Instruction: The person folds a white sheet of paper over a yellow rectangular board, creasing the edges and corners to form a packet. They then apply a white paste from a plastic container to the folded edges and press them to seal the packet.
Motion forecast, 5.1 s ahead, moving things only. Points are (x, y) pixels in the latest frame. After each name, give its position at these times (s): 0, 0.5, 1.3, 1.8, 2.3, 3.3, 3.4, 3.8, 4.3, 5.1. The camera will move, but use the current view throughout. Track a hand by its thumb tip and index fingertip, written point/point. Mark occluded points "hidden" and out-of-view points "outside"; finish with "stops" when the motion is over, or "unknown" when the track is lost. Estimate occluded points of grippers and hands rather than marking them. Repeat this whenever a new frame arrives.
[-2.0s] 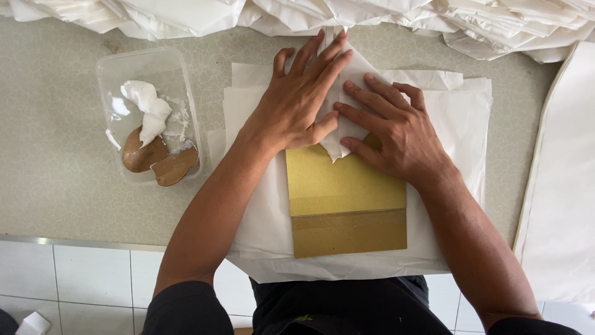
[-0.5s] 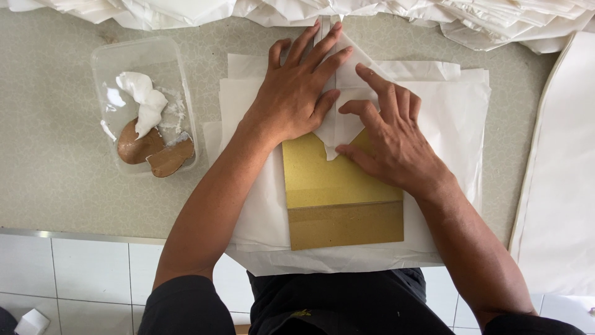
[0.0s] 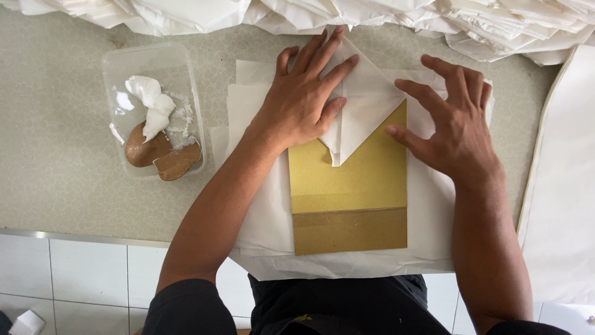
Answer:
folded white paper: (351, 98) (351, 98) (347, 102) (342, 101) (347, 98) (343, 96) (344, 97) (349, 99) (349, 110) (346, 100)
left hand: (342, 100)/(354, 59) (345, 100)/(349, 37) (345, 100)/(345, 43) (332, 136)/(323, 79) (329, 123)/(337, 83) (335, 161)/(332, 164) (337, 162)/(330, 162) (338, 159)/(332, 163) (339, 168)/(347, 144) (335, 160)/(347, 115)
right hand: (384, 131)/(398, 84) (377, 105)/(381, 72) (353, 74)/(353, 36) (355, 74)/(348, 36) (355, 72)/(350, 35) (351, 70)/(347, 35) stops

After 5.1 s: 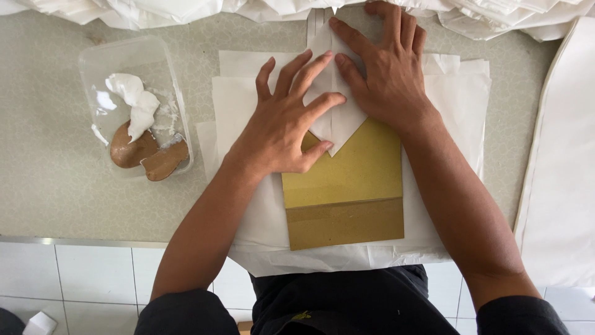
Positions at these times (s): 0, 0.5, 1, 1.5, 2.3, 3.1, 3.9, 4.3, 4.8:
folded white paper: (337, 87) (339, 87) (350, 87) (354, 89) (355, 85) (336, 102) (344, 99) (349, 101) (343, 98)
left hand: (328, 150)/(339, 104) (337, 152)/(339, 102) (343, 160)/(354, 99) (342, 160)/(354, 100) (342, 155)/(351, 93) (346, 157)/(332, 68) (346, 157)/(343, 86) (344, 157)/(347, 95) (302, 131)/(324, 111)
right hand: (338, 56)/(334, 21) (338, 56)/(332, 19) (353, 39)/(345, 12) (348, 21)/(341, 21) (338, 26)/(348, 21) (345, 83)/(346, 86) (363, 78)/(360, 54) (368, 84)/(373, 52) (379, 106)/(364, 89)

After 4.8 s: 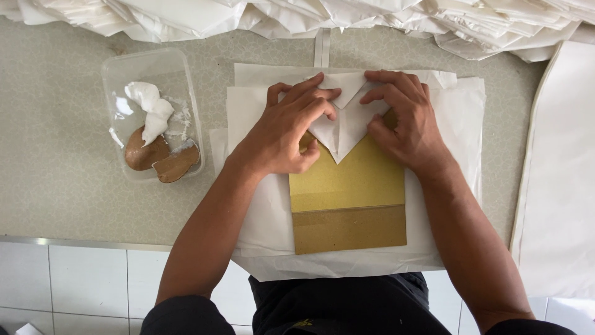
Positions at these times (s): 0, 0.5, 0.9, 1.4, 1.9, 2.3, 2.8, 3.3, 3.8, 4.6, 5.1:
yellow rectangular board: (348, 186) (348, 186) (348, 186) (348, 186) (348, 186) (348, 186) (348, 186) (348, 186) (348, 186) (350, 189) (336, 195)
left hand: (307, 141)/(328, 123) (301, 135)/(323, 119) (307, 139)/(320, 127) (306, 118)/(324, 114) (310, 113)/(320, 77) (310, 114)/(319, 75) (316, 114)/(322, 74) (317, 114)/(321, 74) (321, 113)/(323, 74) (329, 121)/(335, 78) (330, 118)/(328, 79)
right hand: (379, 120)/(365, 104) (376, 131)/(368, 112) (367, 136)/(369, 126) (375, 104)/(370, 86) (374, 100)/(374, 77) (370, 97)/(374, 78) (372, 99)/(364, 77) (364, 95)/(351, 77) (374, 80)/(375, 58) (375, 79)/(385, 63) (365, 91)/(359, 88)

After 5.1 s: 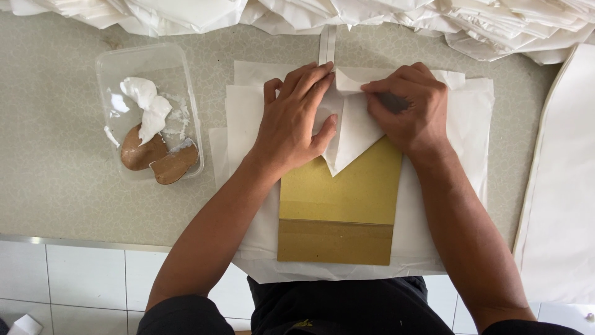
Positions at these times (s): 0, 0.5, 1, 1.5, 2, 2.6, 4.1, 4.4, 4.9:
folded white paper: (348, 116) (349, 120) (349, 122) (344, 127) (346, 122) (351, 120) (357, 119) stops
brown cardboard paste spreader: (175, 165) (175, 165) (175, 165) (175, 165) (175, 165) (175, 165) (167, 166) (166, 162) (153, 121)
left hand: (333, 117)/(333, 76) (330, 110)/(322, 98) (330, 105)/(315, 88) (330, 114)/(343, 103) (331, 114)/(343, 115) (327, 114)/(341, 114) (328, 109)/(344, 89) (330, 111)/(343, 92) (322, 111)/(337, 96)
right hand: (370, 90)/(364, 87) (367, 92)/(358, 91) (357, 104)/(354, 100) (346, 121)/(348, 115) (336, 122)/(341, 94) (366, 109)/(382, 90) (185, 172)/(188, 173) (175, 151)/(171, 151) (172, 105)/(164, 121)

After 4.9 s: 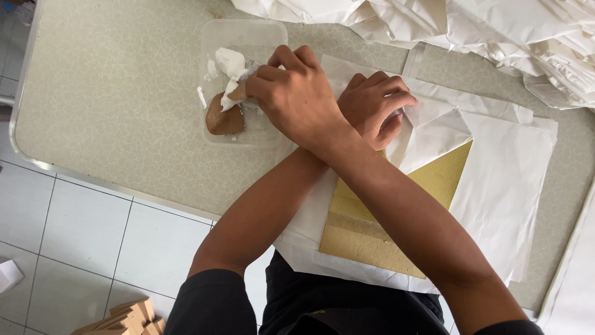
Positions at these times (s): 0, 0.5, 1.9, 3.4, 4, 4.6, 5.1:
brown cardboard paste spreader: (241, 89) (315, 63) (415, 151) (380, 186) (399, 172) (252, 143) (262, 129)
left hand: (392, 117)/(411, 107) (393, 116)/(407, 104) (393, 126)/(408, 119) (388, 119)/(405, 120) (388, 119)/(406, 118) (394, 125)/(401, 121) (392, 116)/(405, 119)
right hand: (265, 77)/(254, 91) (322, 81)/(342, 61) (431, 151)/(422, 142) (411, 180)/(403, 183) (424, 174)/(409, 171) (288, 137)/(274, 142) (328, 154)/(321, 143)

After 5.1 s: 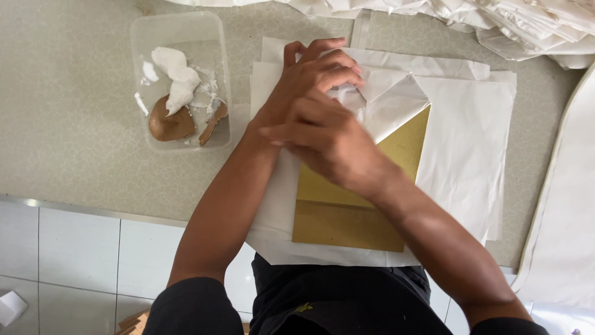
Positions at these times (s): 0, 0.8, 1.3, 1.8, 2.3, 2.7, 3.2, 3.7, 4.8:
folded white paper: (383, 102) (379, 102) (380, 93) (377, 92) (376, 93) (378, 86) (380, 89) (373, 94) (369, 90)
left hand: (345, 89)/(358, 90) (333, 114)/(342, 105) (352, 113)/(334, 114) (350, 110)/(339, 109) (353, 106)/(340, 110) (373, 120)/(379, 118) (365, 110)/(379, 93) (333, 108)/(377, 74) (326, 112)/(370, 68)
right hand: (275, 139)/(263, 129) (401, 127)/(407, 122) (396, 120)/(404, 119) (390, 110)/(406, 120) (387, 99)/(410, 120) (388, 97)/(408, 118) (388, 100)/(406, 119) (387, 100)/(404, 104) (369, 111)/(373, 82)

